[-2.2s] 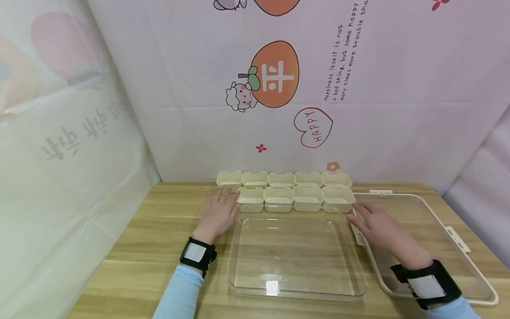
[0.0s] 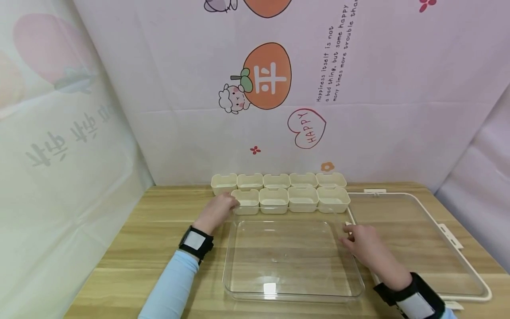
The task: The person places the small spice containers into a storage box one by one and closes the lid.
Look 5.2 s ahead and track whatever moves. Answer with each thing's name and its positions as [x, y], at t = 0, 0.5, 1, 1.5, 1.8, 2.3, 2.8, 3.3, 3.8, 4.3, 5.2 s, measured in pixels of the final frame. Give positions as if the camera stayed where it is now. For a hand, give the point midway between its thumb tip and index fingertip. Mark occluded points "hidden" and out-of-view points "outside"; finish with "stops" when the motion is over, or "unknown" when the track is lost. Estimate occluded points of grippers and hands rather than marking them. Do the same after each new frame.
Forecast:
small cream spice container: [245, 201] [245, 201] [243, 194] [241, 192] [243, 191] [247, 196] [253, 203] [257, 211] [258, 218] [257, 222] [252, 224]
left hand: [240, 209] [237, 209] [232, 199] [232, 197] [232, 198] [235, 204] [240, 212] [245, 217] [245, 224] [244, 226] [240, 229]

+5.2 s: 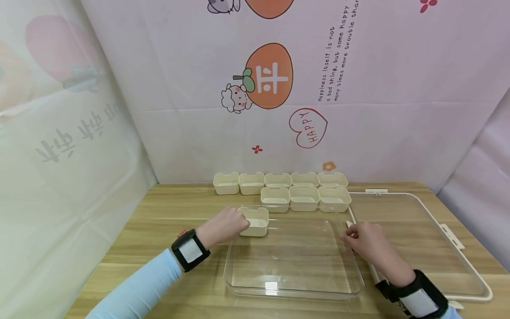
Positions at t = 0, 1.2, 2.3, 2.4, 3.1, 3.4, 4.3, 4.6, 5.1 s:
left hand: [242, 226] [247, 228] [267, 196] [268, 196] [264, 198] [266, 198] [266, 197] [264, 198] [260, 195]

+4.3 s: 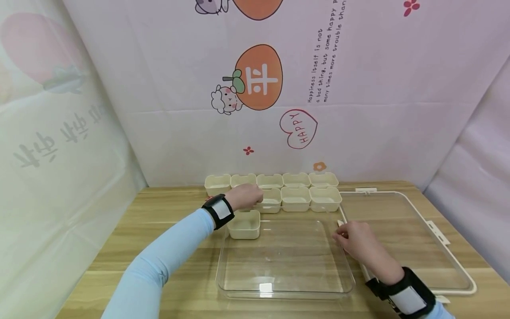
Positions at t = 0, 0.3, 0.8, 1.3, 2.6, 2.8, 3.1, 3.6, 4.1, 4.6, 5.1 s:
small cream spice container: [269, 200] [267, 199] [265, 194] [268, 191] [277, 195] [278, 197] [280, 198] [283, 203] [283, 210] [283, 216] [282, 219]
left hand: [258, 199] [256, 199] [251, 197] [255, 195] [263, 201] [264, 202] [266, 204] [269, 211] [270, 217] [271, 221] [269, 224]

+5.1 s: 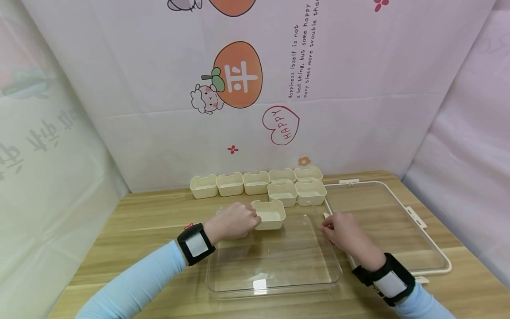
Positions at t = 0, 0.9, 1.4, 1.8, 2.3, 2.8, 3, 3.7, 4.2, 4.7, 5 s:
left hand: [256, 221] [253, 225] [250, 226] [251, 226] [252, 227] [253, 226] [253, 226] [253, 224] [268, 204] [278, 195] [282, 191]

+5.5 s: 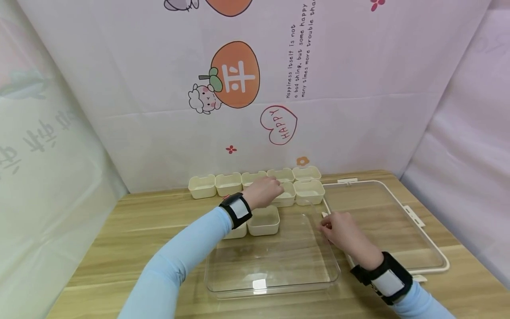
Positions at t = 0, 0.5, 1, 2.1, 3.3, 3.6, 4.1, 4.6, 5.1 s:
small cream spice container: [284, 195] [284, 195] [283, 195] [282, 192] [285, 189] [288, 191] [295, 197] [301, 204] [303, 208]
left hand: [279, 194] [274, 198] [274, 198] [275, 195] [275, 194] [277, 196] [283, 203] [290, 208] [290, 213]

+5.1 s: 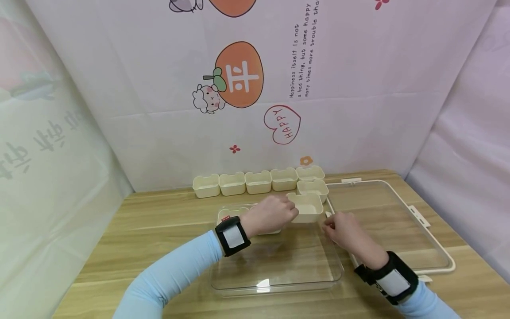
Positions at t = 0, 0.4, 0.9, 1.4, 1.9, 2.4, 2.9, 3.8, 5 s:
small cream spice container: [306, 207] [305, 210] [304, 212] [303, 214] stops
left hand: [293, 212] [293, 214] [292, 215] [290, 219] [287, 221] [287, 222] [288, 222] [287, 223] [308, 195]

